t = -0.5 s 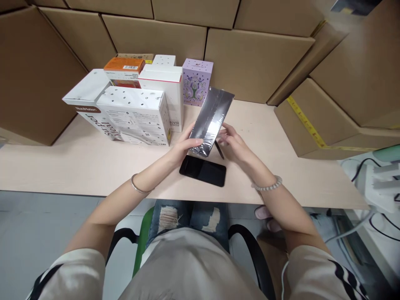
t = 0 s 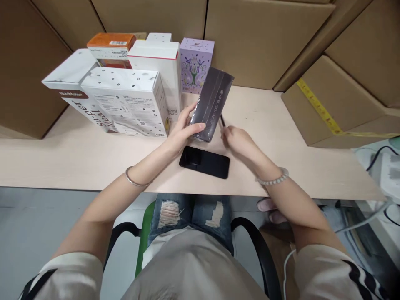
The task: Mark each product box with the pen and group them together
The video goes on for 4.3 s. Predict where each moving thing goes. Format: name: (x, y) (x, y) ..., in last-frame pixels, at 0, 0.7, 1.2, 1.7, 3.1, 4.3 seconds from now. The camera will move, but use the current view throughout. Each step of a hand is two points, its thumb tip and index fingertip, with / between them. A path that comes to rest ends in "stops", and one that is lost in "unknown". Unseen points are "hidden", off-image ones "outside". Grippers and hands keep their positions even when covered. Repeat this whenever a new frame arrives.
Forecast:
dark brown snack box: (211, 104) (224, 110) hidden hidden (205, 99) (204, 99)
black pen: (224, 125) (266, 154) (261, 154) (229, 134) (221, 136) (221, 136)
black smartphone: (204, 162) (204, 162) (204, 162) (204, 162) (238, 113) (220, 162)
left hand: (202, 127)/(201, 102) (215, 132)/(216, 108) unknown
right hand: (223, 125)/(222, 137) (218, 139)/(227, 143) (217, 139)/(227, 147) (223, 139)/(236, 148) (231, 151)/(245, 108) (229, 178)/(212, 148)

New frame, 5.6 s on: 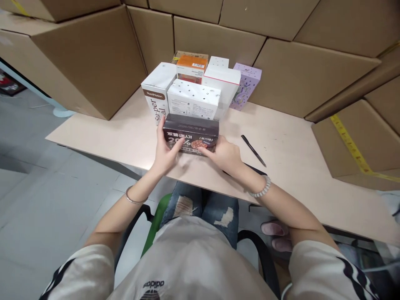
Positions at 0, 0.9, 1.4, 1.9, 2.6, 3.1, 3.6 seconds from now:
purple patterned box: (246, 86) (246, 86) (246, 83) (272, 103) (283, 116) (285, 117) (275, 107)
left hand: (186, 141)/(166, 116) (244, 150)/(245, 147) (244, 148)/(245, 145) (251, 137)/(239, 125) (255, 136)/(244, 122) (250, 140)/(259, 125) unknown
right hand: (197, 147)/(209, 141) (242, 92)/(261, 63) (241, 96)/(252, 73) (270, 115)/(289, 95) (291, 125)/(286, 114) (280, 138)/(295, 104) (273, 128)/(274, 121)

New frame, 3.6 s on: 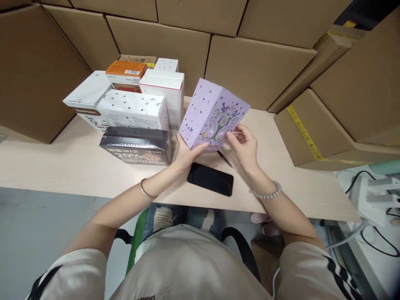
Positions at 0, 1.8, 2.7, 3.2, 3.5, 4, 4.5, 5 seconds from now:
purple patterned box: (213, 116) (212, 137) (213, 139) (215, 141) (212, 137) (210, 133) (214, 132) (215, 132)
black pen: (224, 158) (225, 160) (261, 163) (261, 160) (251, 121) (218, 153) (225, 158) (225, 158)
black smartphone: (210, 179) (210, 179) (210, 179) (210, 179) (210, 179) (210, 179) (208, 178) (245, 147)
right hand: (225, 133)/(229, 124) (218, 151)/(223, 147) (223, 143)/(232, 145) (223, 139)/(230, 149) (239, 121)/(242, 143) (215, 155)/(225, 155) (217, 189)/(211, 173) (234, 174)/(259, 137)

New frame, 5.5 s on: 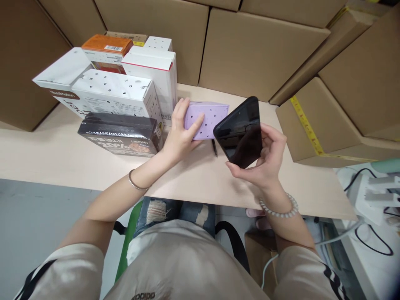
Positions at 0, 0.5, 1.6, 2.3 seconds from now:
purple patterned box: (206, 121) (205, 119) (204, 121) (218, 77)
black smartphone: (239, 133) (228, 140) (200, 174) (200, 174)
left hand: (206, 139)/(202, 114) (204, 134)/(198, 106) (203, 142)/(200, 118) (205, 142)/(213, 133)
right hand: (223, 165)/(258, 127) (221, 166)/(245, 128) (209, 162)/(207, 159) unknown

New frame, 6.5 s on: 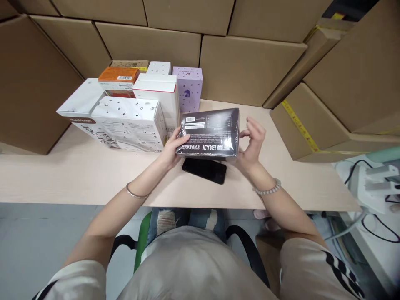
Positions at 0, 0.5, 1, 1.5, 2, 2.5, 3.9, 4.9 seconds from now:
dark brown snack box: (209, 133) (207, 139) (209, 147) (206, 149) (210, 143) (199, 136) (193, 134) (199, 136)
black pen: hidden hidden hidden hidden hidden (219, 157) (238, 119) (234, 117)
left hand: (189, 136)/(188, 127) (194, 140)/(183, 121) (201, 140)/(194, 132) (196, 135)/(191, 135) (207, 173)/(200, 121) (199, 155)/(186, 109) (203, 149)/(186, 130) (203, 150)/(190, 133)
right hand: (226, 142)/(235, 122) (219, 143)/(224, 129) (216, 144)/(221, 137) (218, 147)/(221, 137) (213, 157)/(220, 125) (223, 130)/(220, 122) (190, 129)/(208, 134) (221, 124)/(231, 139)

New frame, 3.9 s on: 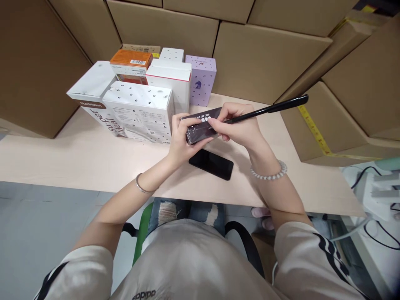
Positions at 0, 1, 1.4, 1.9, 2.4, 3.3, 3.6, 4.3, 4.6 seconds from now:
black pen: (259, 112) (250, 111) (226, 145) (229, 142) (229, 142) hidden hidden hidden hidden
black smartphone: (211, 163) (211, 163) (211, 163) (211, 162) (221, 170) (250, 138) (251, 136) (248, 137) (246, 138)
left hand: (214, 142)/(198, 122) (214, 144)/(203, 125) (215, 143)/(204, 126) (214, 142)/(205, 125) (213, 140)/(203, 123) (212, 142)/(204, 125) stops
right hand: (204, 120)/(222, 127) (233, 118)/(243, 135) (222, 146)/(230, 155) (212, 176)/(214, 154) (229, 182)/(218, 159) (236, 170)/(254, 129) (238, 169)/(258, 126) (235, 166)/(258, 125) (237, 166)/(253, 128)

